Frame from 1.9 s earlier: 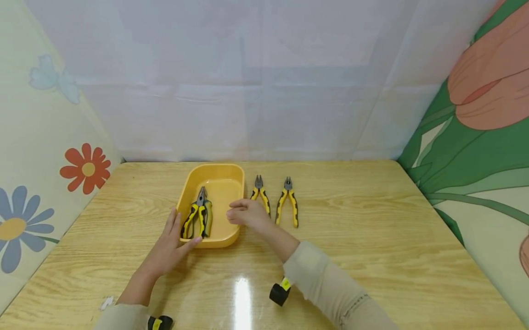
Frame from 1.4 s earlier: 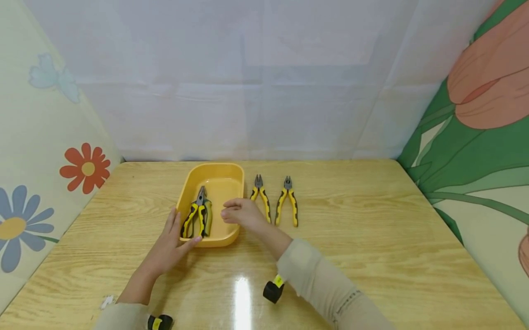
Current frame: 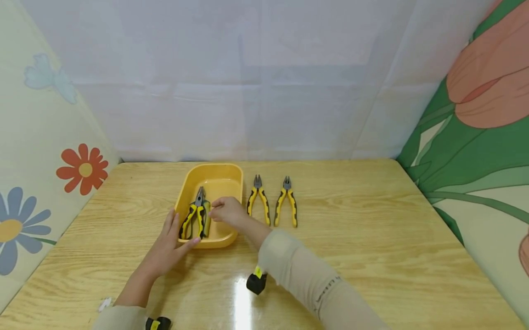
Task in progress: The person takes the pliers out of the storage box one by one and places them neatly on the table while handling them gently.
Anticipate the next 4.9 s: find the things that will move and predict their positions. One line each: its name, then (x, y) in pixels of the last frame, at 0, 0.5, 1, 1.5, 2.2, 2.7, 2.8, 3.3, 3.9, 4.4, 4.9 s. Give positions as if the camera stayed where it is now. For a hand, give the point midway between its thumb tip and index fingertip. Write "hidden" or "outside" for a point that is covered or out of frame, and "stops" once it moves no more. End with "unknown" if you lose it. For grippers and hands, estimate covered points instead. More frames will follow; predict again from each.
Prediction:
right hand: (209, 212) (205, 214) (200, 218) (198, 221) (197, 229) (201, 221) (201, 215) (198, 225) (200, 231) (200, 230) (204, 224)

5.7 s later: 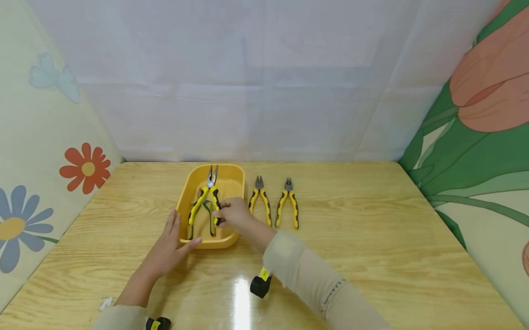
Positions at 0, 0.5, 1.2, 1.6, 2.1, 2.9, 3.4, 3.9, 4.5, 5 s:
yellow and black needle-nose pliers: (209, 190) (220, 190) (235, 191) (246, 192) (259, 193) (280, 196) (291, 195) (302, 195) (312, 199) (316, 200)
right hand: (214, 212) (228, 211) (243, 213) (254, 215) (269, 215) (289, 218) (300, 217) (312, 217) (322, 220) (326, 221)

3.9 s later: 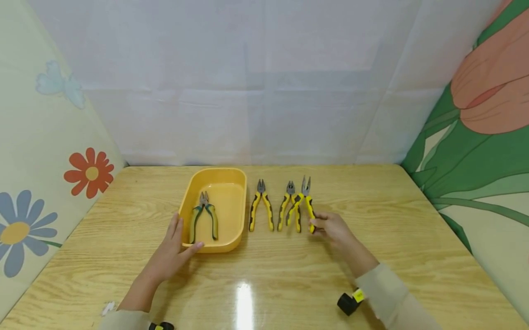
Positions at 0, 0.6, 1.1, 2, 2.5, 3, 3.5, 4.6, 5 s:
yellow and black needle-nose pliers: (304, 198) (314, 201) stops
right hand: (314, 220) (324, 223) (329, 224) (330, 217) (329, 219) (329, 220) (329, 222) (320, 220) (311, 216)

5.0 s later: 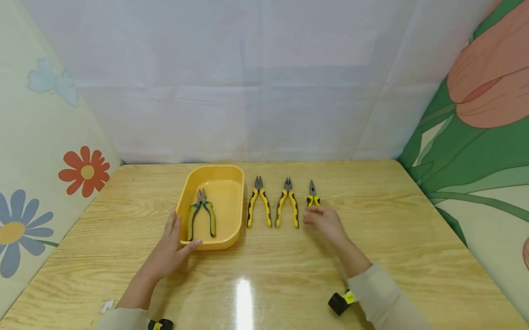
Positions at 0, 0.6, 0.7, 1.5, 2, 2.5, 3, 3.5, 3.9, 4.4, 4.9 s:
right hand: (308, 212) (282, 212) (278, 212) (256, 216) (242, 217) (233, 215) (228, 213) (219, 212) (217, 211) (212, 212) (209, 213)

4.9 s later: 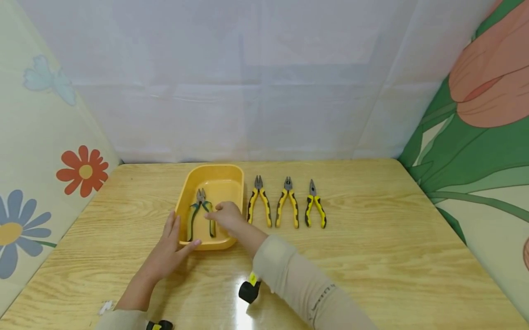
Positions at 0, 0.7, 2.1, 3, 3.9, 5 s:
right hand: (209, 213) (208, 218) (203, 231) (204, 230) (205, 227) (208, 222)

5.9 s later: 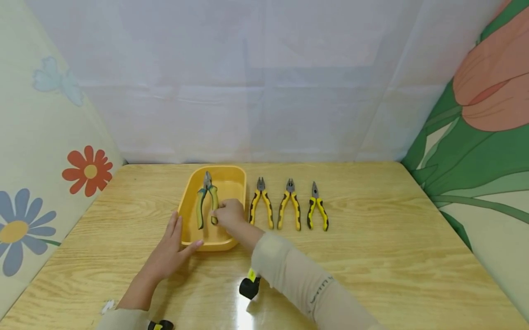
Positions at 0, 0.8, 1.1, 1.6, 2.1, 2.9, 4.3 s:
green-handled pliers: (207, 189) (212, 187) (213, 187) (221, 186) (231, 186) (249, 189) (275, 193)
right hand: (211, 214) (218, 213) (220, 214) (229, 213) (240, 212) (261, 216) (286, 219)

